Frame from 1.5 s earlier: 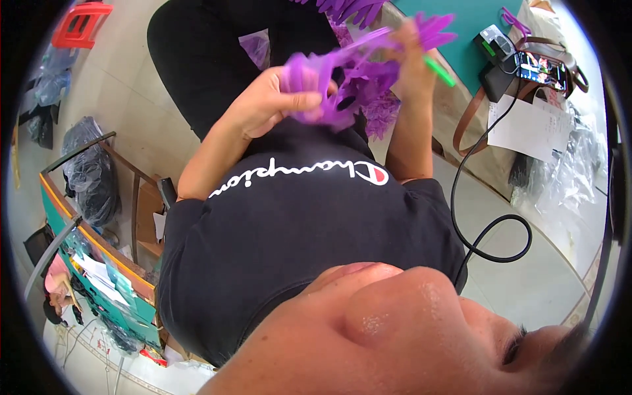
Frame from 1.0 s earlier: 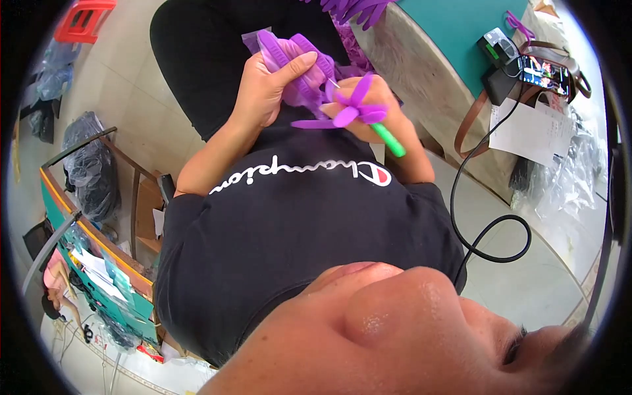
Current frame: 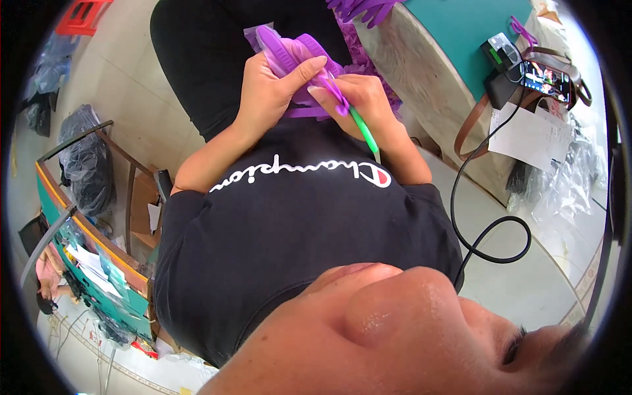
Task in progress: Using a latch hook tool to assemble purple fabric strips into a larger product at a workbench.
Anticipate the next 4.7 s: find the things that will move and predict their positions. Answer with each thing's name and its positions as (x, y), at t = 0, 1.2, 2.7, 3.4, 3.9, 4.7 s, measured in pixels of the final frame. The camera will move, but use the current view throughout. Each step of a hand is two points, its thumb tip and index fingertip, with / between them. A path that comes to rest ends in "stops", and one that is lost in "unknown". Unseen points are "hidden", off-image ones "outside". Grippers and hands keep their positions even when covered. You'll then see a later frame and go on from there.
green-handled hook tool: (361, 127) (473, 98) (410, 88) (426, 61) (436, 120) (363, 141)
bundle of purple fabric strips: (304, 71) (377, 76) (323, 69) (353, 63) (339, 94) (314, 72)
left hand: (321, 60)/(317, 65) (303, 50)/(308, 49) (318, 63)/(314, 38) (314, 88)/(323, 56) (306, 51)/(306, 50) (316, 58)/(311, 55)
right hand: (315, 103)/(326, 98) (478, 67)/(461, 74) (370, 54)/(370, 88) (381, 25)/(378, 50) (362, 120)/(365, 114) (316, 115)/(329, 105)

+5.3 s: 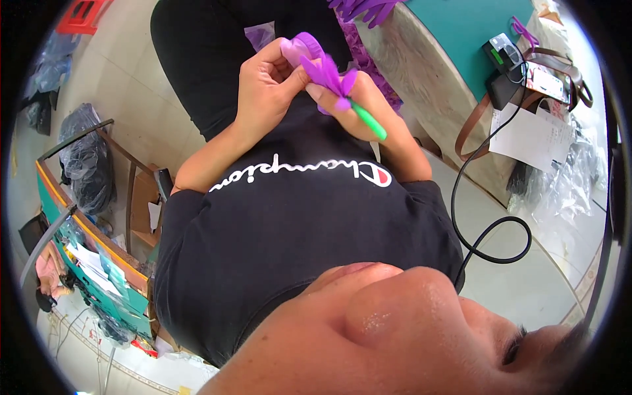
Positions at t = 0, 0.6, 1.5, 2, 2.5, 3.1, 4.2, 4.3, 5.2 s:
green-handled hook tool: (365, 118) (390, 89) (504, 88) (585, 108) (526, 128) (475, 145) (302, 101) (305, 104) (466, 85)
bundle of purple fabric strips: (316, 66) (334, 75) (476, 99) (449, 62) (447, 24) (303, 52) (282, 30) (277, 28) (391, 76)
left hand: (317, 63)/(313, 58) (320, 63)/(317, 51) (114, 44)/(111, 43) (291, 60)/(294, 26) outside outside (246, 31)/(285, 27) (248, 29)/(277, 23) (385, 64)/(414, 43)
right hand: (316, 92)/(326, 94) (340, 61)/(337, 63) (580, 160)/(573, 165) unknown

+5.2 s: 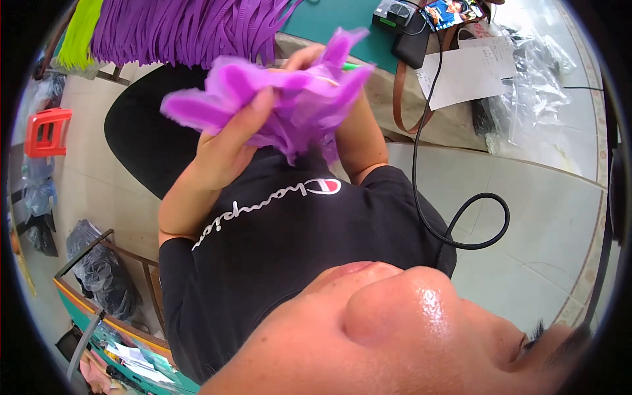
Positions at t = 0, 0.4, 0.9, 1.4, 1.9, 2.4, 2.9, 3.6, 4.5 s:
green-handled hook tool: (349, 67) (363, 67) (312, 62) (284, 72) (268, 90) (281, 90) (293, 99) (290, 81) (290, 86)
bundle of purple fabric strips: (276, 102) (257, 85) (205, 116) (207, 122) (222, 130) (237, 121) (224, 121) stops
left hand: (257, 98)/(273, 67) (190, 99)/(205, 79) (169, 112)/(179, 92) (183, 120)/(190, 95) (198, 130)/(197, 102) (211, 115)/(222, 96) (228, 109)/(220, 93) (229, 113)/(218, 98) (230, 112)/(217, 99)
right hand: (337, 72)/(293, 57) (307, 46)/(307, 34) (260, 59)/(258, 57) (238, 72)/(233, 71) (230, 104)/(216, 100) (240, 85)/(238, 80) (256, 100)/(244, 78) (255, 97)/(256, 96) (250, 99)/(254, 94)

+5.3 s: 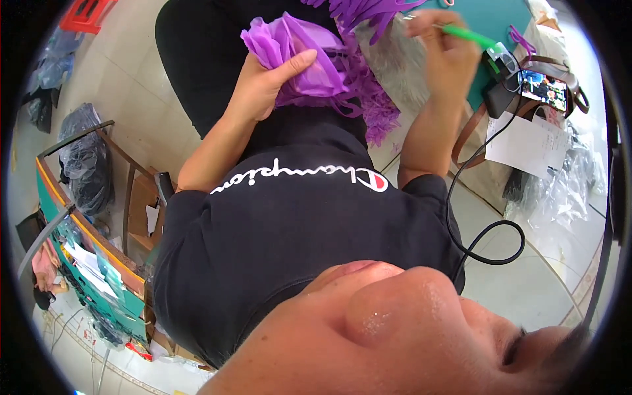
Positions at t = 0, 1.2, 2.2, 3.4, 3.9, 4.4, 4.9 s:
green-handled hook tool: (462, 34) (394, 69) (391, 95) (367, 116) (355, 94) (361, 65) (384, 73)
bundle of purple fabric strips: (301, 64) (319, 70) (303, 68) (298, 66) (294, 61) (307, 62) (318, 70)
left hand: (310, 48)/(307, 42) (319, 60)/(314, 31) (316, 55)/(313, 32) (303, 40)/(302, 38) (312, 50)/(306, 50) (317, 58)/(312, 44) (261, 29)/(267, 23)
right hand: (418, 19)/(420, 16) (340, 61)/(368, 60) (382, 63)/(346, 87) (326, 84)/(338, 86) (323, 65)/(335, 84) (326, 58)/(322, 52) (543, 129)/(530, 130)

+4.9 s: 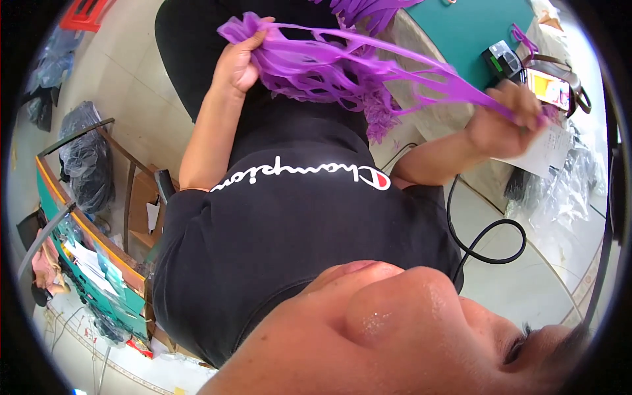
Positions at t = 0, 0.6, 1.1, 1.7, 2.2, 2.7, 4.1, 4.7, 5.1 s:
green-handled hook tool: (387, 71) (416, 84) (401, 91) (460, 65) (362, 111) (421, 55) (407, 83) (444, 53) (433, 75)
bundle of purple fabric strips: (321, 66) (309, 66) (302, 61) (314, 63) (303, 60) (315, 66) (302, 57) (320, 69) (313, 65)
left hand: (263, 25)/(269, 18) (327, 65)/(331, 36) (327, 65)/(324, 34) (312, 40)/(317, 36) (313, 39)/(314, 40) (309, 37)/(311, 38) (321, 57)/(287, 0) (318, 75)/(319, 39) (312, 41)/(314, 43)
right hand: (545, 130)/(533, 131) (389, 57)/(384, 82) (366, 60)/(359, 86) (431, 48)/(417, 60) (318, 83)/(340, 87) (395, 30)/(375, 46) (387, 58)/(375, 82) (412, 26)/(398, 30) (394, 69)/(396, 88)

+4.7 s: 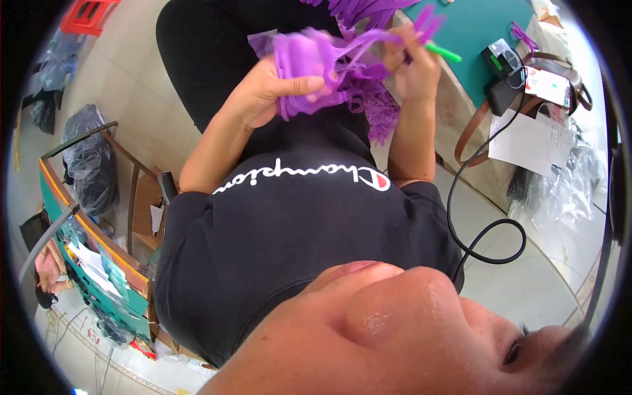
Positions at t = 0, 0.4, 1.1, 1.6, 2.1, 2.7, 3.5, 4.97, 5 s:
green-handled hook tool: (440, 51) (428, 73) (364, 93) (387, 73) (393, 76) (401, 81) (441, 67) (385, 72) (379, 72)
bundle of purple fabric strips: (316, 71) (309, 68) (298, 63) (316, 63) (333, 64) (296, 58) (315, 71) (313, 63) (314, 62)
left hand: (313, 78)/(314, 41) (307, 44)/(309, 45) (313, 49)/(310, 56) (316, 64)/(311, 37) (274, 30)/(272, 21) (316, 61)/(296, 14) (315, 57)/(319, 54) (329, 62)/(317, 17) (332, 63)/(320, 18)
right hand: (407, 25)/(393, 29) (389, 68)/(392, 88) (323, 76)/(331, 89) (342, 59)/(338, 63) (542, 132)/(537, 127) (378, 49)/(366, 81) (403, 64)/(398, 81) (344, 50)/(343, 53) (342, 48)/(343, 52)

